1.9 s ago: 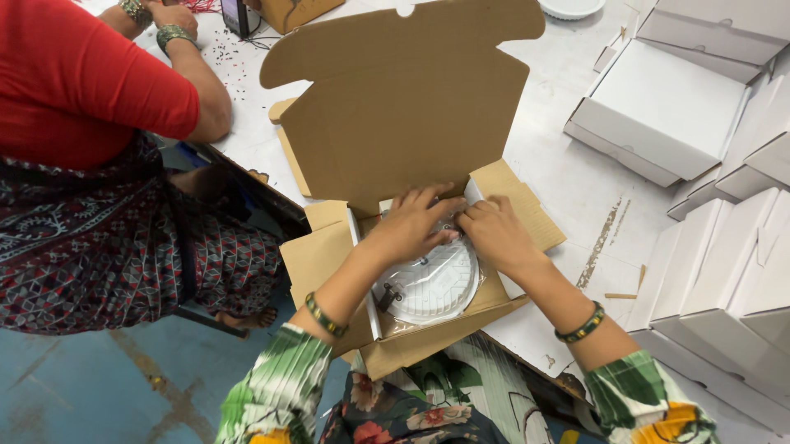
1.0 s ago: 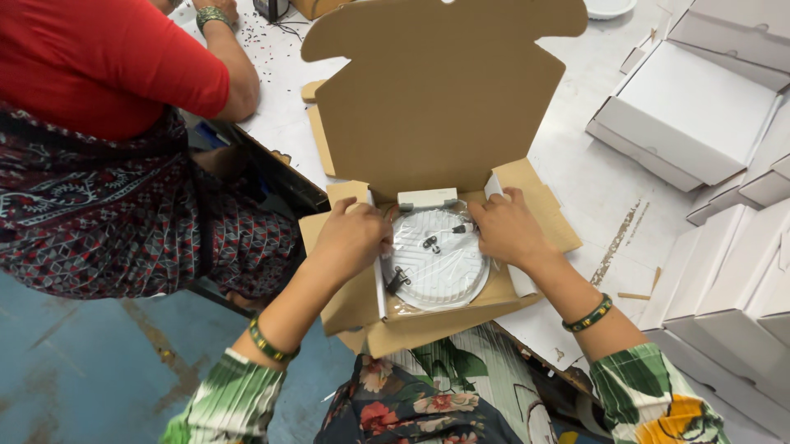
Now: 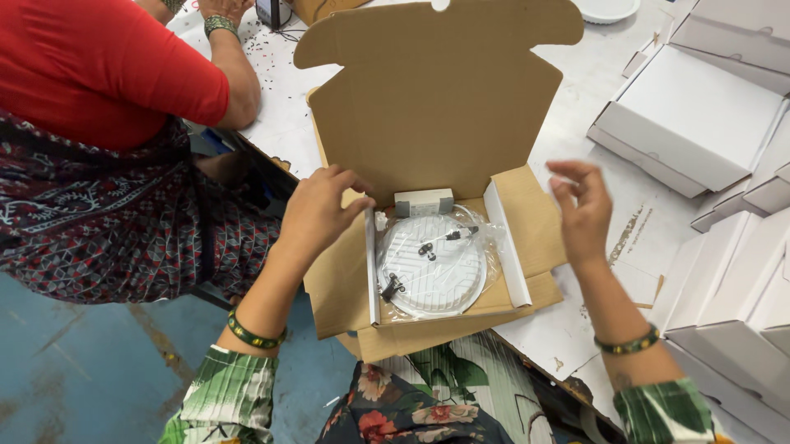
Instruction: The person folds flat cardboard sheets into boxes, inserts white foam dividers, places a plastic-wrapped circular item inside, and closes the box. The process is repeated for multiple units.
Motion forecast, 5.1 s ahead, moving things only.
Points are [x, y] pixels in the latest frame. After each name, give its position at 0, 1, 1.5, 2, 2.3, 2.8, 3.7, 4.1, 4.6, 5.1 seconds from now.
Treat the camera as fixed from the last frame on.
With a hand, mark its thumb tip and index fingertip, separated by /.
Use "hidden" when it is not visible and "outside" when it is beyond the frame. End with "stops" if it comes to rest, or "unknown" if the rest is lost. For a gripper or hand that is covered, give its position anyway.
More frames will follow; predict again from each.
white cardboard box with round light: [438, 228] [438, 215] [447, 231] [450, 270] [445, 274] [442, 224] stops
left hand: [372, 205]/[364, 193] [332, 140]/[386, 122] [349, 160]/[395, 171] [404, 258]/[405, 225] [400, 287]/[379, 232] [396, 241]/[377, 198] [381, 307]/[363, 281] [382, 305]/[368, 275] [379, 294]/[365, 269] [377, 300]/[366, 275]
right hand: [553, 178]/[557, 167] [587, 119]/[511, 94] [590, 147]/[508, 141] [480, 260]/[481, 236] [509, 282]/[505, 221] [497, 236]/[512, 193] [526, 293]/[530, 278] [524, 285]/[524, 274] [511, 308]/[533, 261] [528, 293]/[532, 267]

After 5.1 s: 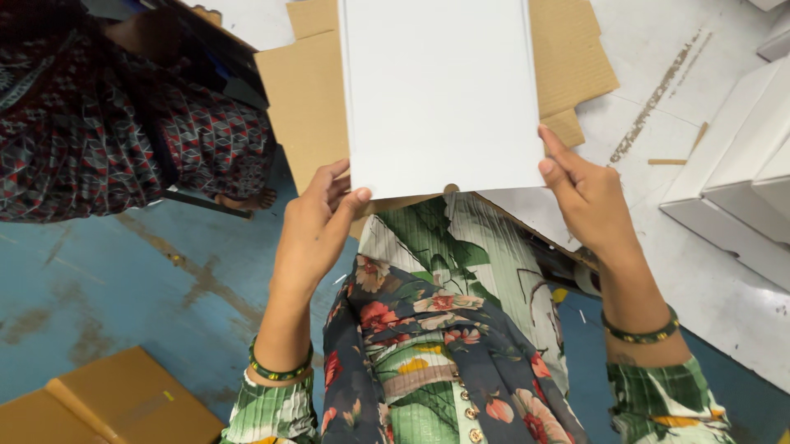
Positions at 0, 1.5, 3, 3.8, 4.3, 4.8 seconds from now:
white cardboard box with round light: [441, 86] [446, 82] [448, 67] [451, 105] [450, 111] [447, 93]
left hand: [366, 189]/[350, 162] [372, 179]/[386, 178] [368, 176]/[367, 169] [370, 193]/[353, 173] [382, 210]/[352, 124] [396, 186]/[355, 106]
right hand: [541, 164]/[546, 132] [550, 138]/[544, 106] [555, 131]/[534, 130] [543, 164]/[544, 119] [535, 192]/[539, 105] [519, 166]/[529, 94]

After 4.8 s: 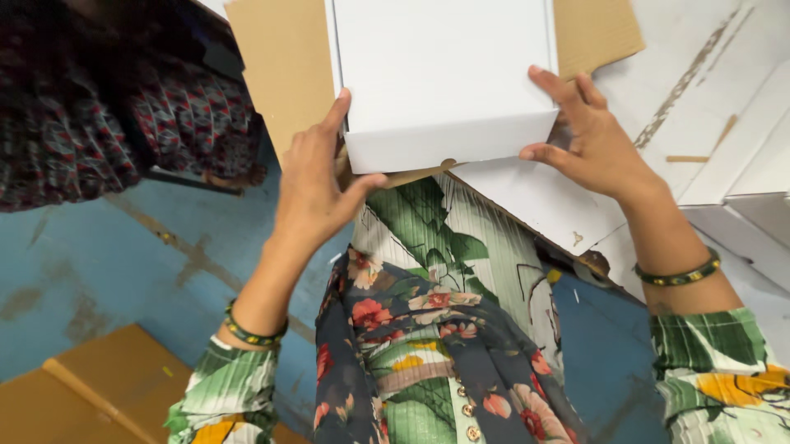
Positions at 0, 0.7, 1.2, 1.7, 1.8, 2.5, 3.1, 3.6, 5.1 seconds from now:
white cardboard box with round light: [444, 74] outside outside outside outside [477, 63] outside outside hidden
brown die-cut cardboard box blank: [284, 62] [284, 62] [284, 62] [284, 62] [284, 62] [284, 62] [284, 62] [429, 32] [436, 93]
left hand: [387, 179]/[340, 91] [382, 38]/outside unknown
right hand: [521, 154]/[536, 74] outside unknown

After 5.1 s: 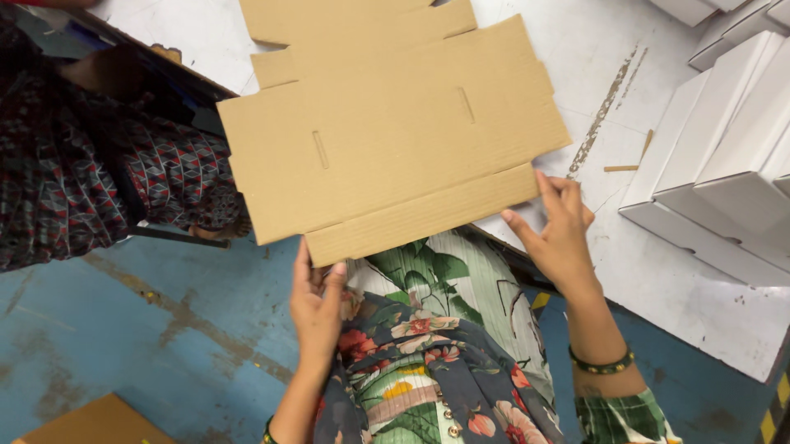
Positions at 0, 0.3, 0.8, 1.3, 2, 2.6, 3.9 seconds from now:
brown die-cut cardboard box blank: [395, 127] [403, 128] [401, 133] [395, 148] [396, 142] [395, 137] [400, 142]
left hand: [340, 265]/[305, 234] [373, 272]/[314, 235] [350, 270]/[306, 254] [393, 282]/[376, 249] [379, 233]/[373, 228] [382, 217]/[350, 163] [315, 72]/[297, 55]
right hand: [504, 217]/[537, 173] [515, 209]/[552, 169] [550, 194]/[567, 181] [466, 255]/[480, 223] [466, 201]/[464, 186] [456, 198]/[467, 120] [428, 20]/[425, 9]

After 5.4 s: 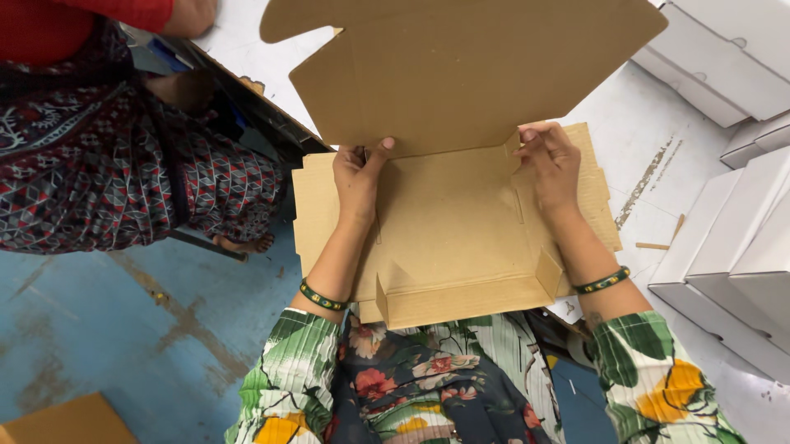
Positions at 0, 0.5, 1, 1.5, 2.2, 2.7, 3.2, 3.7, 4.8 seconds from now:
brown die-cut cardboard box blank: [447, 216] [449, 220] [448, 219] [451, 218] [444, 218] [441, 217] [434, 215] [437, 217] [455, 168]
left hand: [391, 141]/[382, 133] [395, 145]/[380, 130] [392, 144]/[377, 129] [391, 147]/[378, 135] [364, 125]/[366, 104] [367, 136]/[372, 122] [353, 147]/[355, 129] [353, 146]/[352, 127] [314, 100]/[281, 74]
right hand: [528, 132]/[521, 135] [560, 285]/[588, 196] [537, 284]/[609, 210] [545, 282]/[577, 208] [533, 282]/[532, 237] [508, 290]/[495, 226] [497, 207]/[532, 146] [510, 187]/[518, 132] [563, 162]/[529, 141]

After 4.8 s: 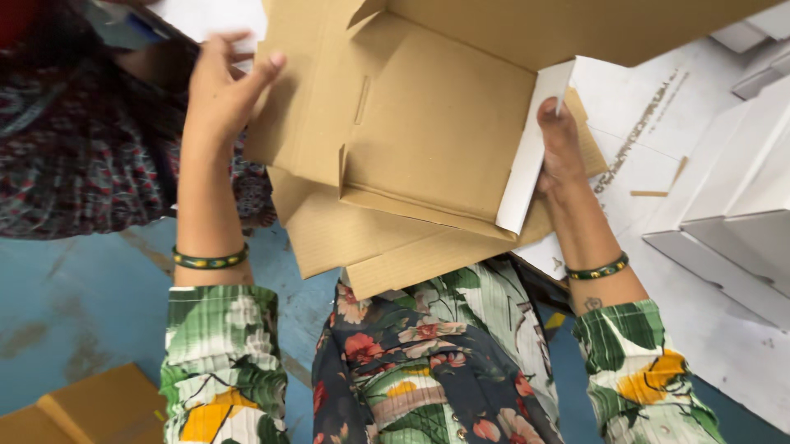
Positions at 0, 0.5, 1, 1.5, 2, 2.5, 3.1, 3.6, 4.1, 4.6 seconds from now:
brown die-cut cardboard box blank: [438, 123] [441, 119] [457, 118] [447, 122] [451, 119] [435, 129] [450, 134] [445, 136] [440, 129] [436, 128]
left hand: [281, 60]/[245, 34] [331, 72]/[314, 30] [395, 88]/[400, 41] [398, 92]/[367, 64] [391, 75]/[363, 55] [340, 195]/[330, 77] [371, 174]/[356, 144] [387, 125]/[349, 89] [368, 104]/[352, 88] [370, 82]/[360, 62]
right hand: [552, 107]/[520, 88] [521, 97]/[526, 93] [513, 107]/[522, 88] [506, 114]/[518, 92] [513, 118]/[523, 97] [517, 110]/[516, 95] [516, 111]/[519, 90] [510, 116]/[515, 94] stops

